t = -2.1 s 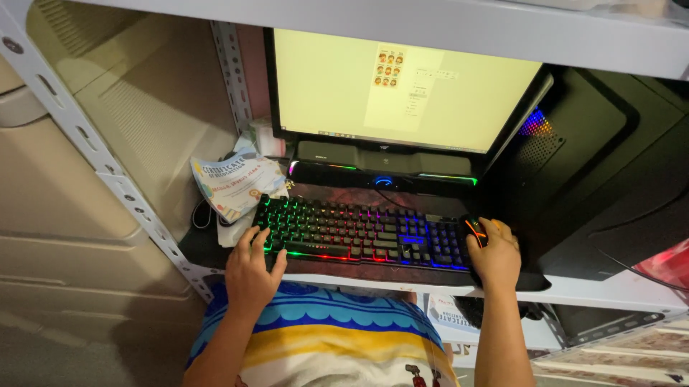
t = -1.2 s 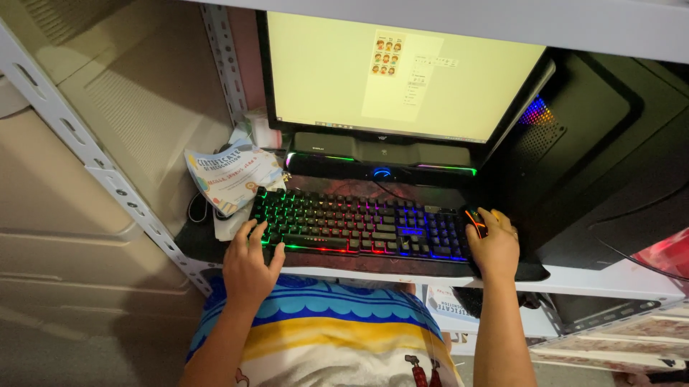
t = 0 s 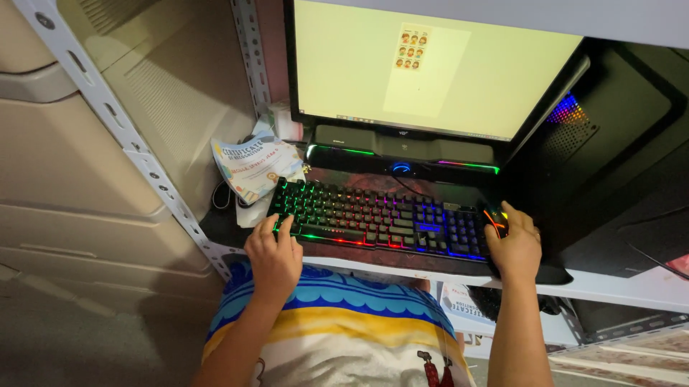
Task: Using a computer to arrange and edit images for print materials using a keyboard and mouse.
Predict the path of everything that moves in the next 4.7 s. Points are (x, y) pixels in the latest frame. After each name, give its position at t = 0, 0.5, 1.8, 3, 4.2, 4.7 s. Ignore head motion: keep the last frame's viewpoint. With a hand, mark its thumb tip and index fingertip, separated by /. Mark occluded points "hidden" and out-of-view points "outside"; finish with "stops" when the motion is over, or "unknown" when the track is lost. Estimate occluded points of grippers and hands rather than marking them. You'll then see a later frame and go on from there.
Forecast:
black LED gaming mouse: (496, 221) (494, 222) (510, 228) (495, 225) stops
left hand: (291, 238)/(290, 217) (299, 236)/(320, 218) (306, 241)/(305, 220) (317, 243)/(314, 243) (281, 244)/(275, 222) (280, 244)/(275, 222)
right hand: (489, 226)/(504, 203) (487, 226)/(500, 208) (503, 234)/(509, 220) (489, 230)/(495, 216) (490, 228)/(501, 208) (489, 228)/(499, 210)

